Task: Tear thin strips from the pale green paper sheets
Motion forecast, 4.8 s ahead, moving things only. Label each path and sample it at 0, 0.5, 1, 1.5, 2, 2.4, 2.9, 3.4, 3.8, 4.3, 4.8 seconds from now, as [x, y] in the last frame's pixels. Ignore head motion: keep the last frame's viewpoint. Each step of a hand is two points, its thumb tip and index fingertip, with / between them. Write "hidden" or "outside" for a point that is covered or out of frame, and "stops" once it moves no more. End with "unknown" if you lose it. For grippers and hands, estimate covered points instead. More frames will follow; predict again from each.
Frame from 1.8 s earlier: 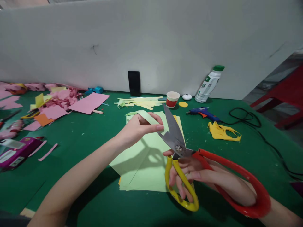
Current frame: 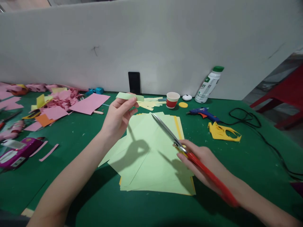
scissors with red and yellow handles: [181, 148] [185, 138] [191, 139] stops
long pale green paper strip: [129, 96] [148, 113] [166, 124] [179, 131] [163, 159] [176, 165] [181, 164] [183, 155] [182, 159] [194, 166] [175, 164]
left hand: [138, 99]/[136, 100] [160, 117]/[158, 120] [174, 133]/[172, 137] [175, 138]/[178, 142] [177, 133]/[177, 137] [177, 143]/[179, 137] [182, 147]/[180, 157] [183, 148]/[175, 151] [189, 153]/[188, 157] outside [167, 127]/[160, 139]
right hand: [177, 153]/[175, 150] [183, 140]/[188, 138] [178, 124]/[176, 133] [197, 128]/[204, 145] [179, 123]/[181, 131] [175, 129]/[177, 132] [175, 124]/[179, 130] [180, 116]/[183, 126] [175, 125]/[180, 128] [181, 115]/[185, 118] [167, 134]/[173, 138]

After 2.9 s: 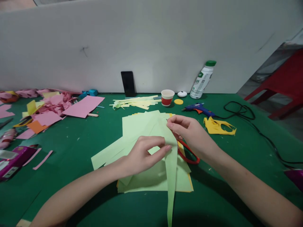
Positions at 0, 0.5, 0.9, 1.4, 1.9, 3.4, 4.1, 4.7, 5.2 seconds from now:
long pale green paper strip: [171, 164] [174, 155] [173, 159] [185, 166] [166, 165] [175, 166] [170, 165] [166, 161] [169, 157]
left hand: [172, 147]/[172, 157] [174, 148]/[167, 151] [179, 152]/[180, 156] outside [157, 127]/[151, 140] [160, 138]/[160, 153] [157, 134]/[154, 148] [155, 133]/[154, 147] [160, 137]/[155, 154]
right hand: [165, 123]/[169, 129] [169, 115]/[173, 124] [164, 125]/[170, 128] [173, 113]/[177, 116] [157, 134]/[164, 137] [165, 128]/[171, 144] [161, 132]/[169, 145] [162, 130]/[169, 142] [161, 131]/[175, 146]

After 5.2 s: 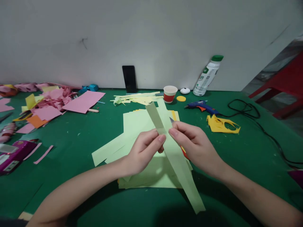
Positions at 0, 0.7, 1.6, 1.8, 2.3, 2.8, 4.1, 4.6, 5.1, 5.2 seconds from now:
long pale green paper strip: [176, 156] [174, 146] [170, 136] [170, 135] [166, 135] [168, 133] [166, 136] [160, 132] stops
left hand: [165, 134]/[160, 152] [171, 140]/[165, 156] [171, 137]/[166, 153] [169, 135]/[166, 149] [171, 139]/[166, 155] [174, 140]/[168, 155] [172, 139]/[167, 154] [171, 138]/[159, 153] [172, 139]/[164, 153] [171, 137]/[162, 154]
right hand: [167, 128]/[182, 143] [169, 128]/[182, 143] [167, 128]/[175, 142] [167, 128]/[176, 142] [169, 130]/[176, 148] [167, 130]/[186, 142] [166, 128]/[180, 141] [167, 127]/[182, 138] [166, 129]/[178, 140] [166, 128]/[179, 139]

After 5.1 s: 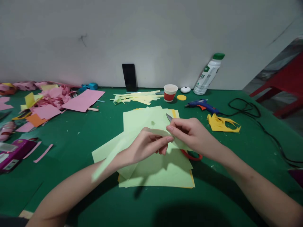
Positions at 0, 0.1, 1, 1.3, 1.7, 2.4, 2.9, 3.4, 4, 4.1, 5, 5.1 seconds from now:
long pale green paper strip: [159, 132] [160, 131] [178, 123] [167, 128] [170, 126] [174, 128] [174, 129] [173, 131] [174, 134] [174, 134] [175, 138] [175, 137]
left hand: [174, 137]/[165, 152] [172, 136]/[163, 152] [179, 155]/[168, 168] [171, 136]/[164, 151] [173, 147]/[175, 162] [176, 151]/[172, 165] [177, 148]/[169, 163] [177, 151]/[172, 165] [180, 159]/[175, 164] [181, 160]/[175, 165] [178, 158]/[171, 170] [179, 157]/[174, 165]
right hand: [167, 127]/[180, 139] [167, 126]/[180, 138] [182, 108]/[186, 124] [171, 151]/[185, 157] [171, 143]/[183, 153] [176, 153]/[179, 163] [176, 157]/[181, 163] [176, 157]/[186, 164] [177, 160]/[188, 167] [177, 162]/[189, 168] [177, 164]/[191, 173] [178, 163]/[192, 170]

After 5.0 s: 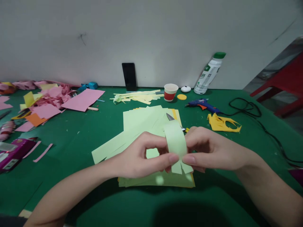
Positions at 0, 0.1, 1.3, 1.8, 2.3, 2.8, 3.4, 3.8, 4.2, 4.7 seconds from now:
long pale green paper strip: [176, 137] [176, 137] [173, 137] [173, 137] [174, 138] [175, 140] [177, 141] [182, 139] [177, 142] [177, 143]
left hand: [179, 158]/[172, 171] [179, 158]/[174, 165] [175, 162]/[173, 164] [178, 152]/[176, 163] [177, 153]/[174, 164] [177, 153]/[168, 172] [180, 150]/[170, 166] [179, 154]/[167, 168] [178, 150]/[167, 164] [177, 150]/[165, 164]
right hand: [178, 164]/[192, 173] [178, 163]/[192, 171] [177, 161]/[202, 161] [176, 158]/[192, 167] [176, 155]/[190, 165] [177, 157]/[191, 166] [176, 158]/[182, 167] [178, 162]/[175, 166] [174, 155]/[178, 168] [175, 158]/[184, 171]

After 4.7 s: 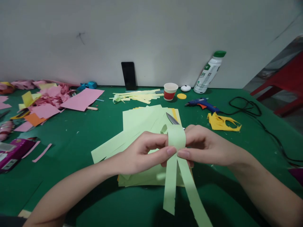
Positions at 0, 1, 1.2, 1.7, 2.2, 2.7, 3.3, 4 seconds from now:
left hand: [177, 150]/[165, 163] [176, 154]/[176, 157] [176, 154]/[175, 156] [175, 155]/[175, 156] [176, 154]/[172, 158] [175, 157]/[172, 161] [177, 153]/[171, 160] [177, 155]/[181, 163]
right hand: [175, 158]/[185, 171] [178, 156]/[181, 163] [178, 156]/[184, 161] [177, 156]/[186, 161] [176, 156]/[185, 162] [177, 159]/[184, 164] [177, 156]/[183, 164] [177, 158]/[189, 165]

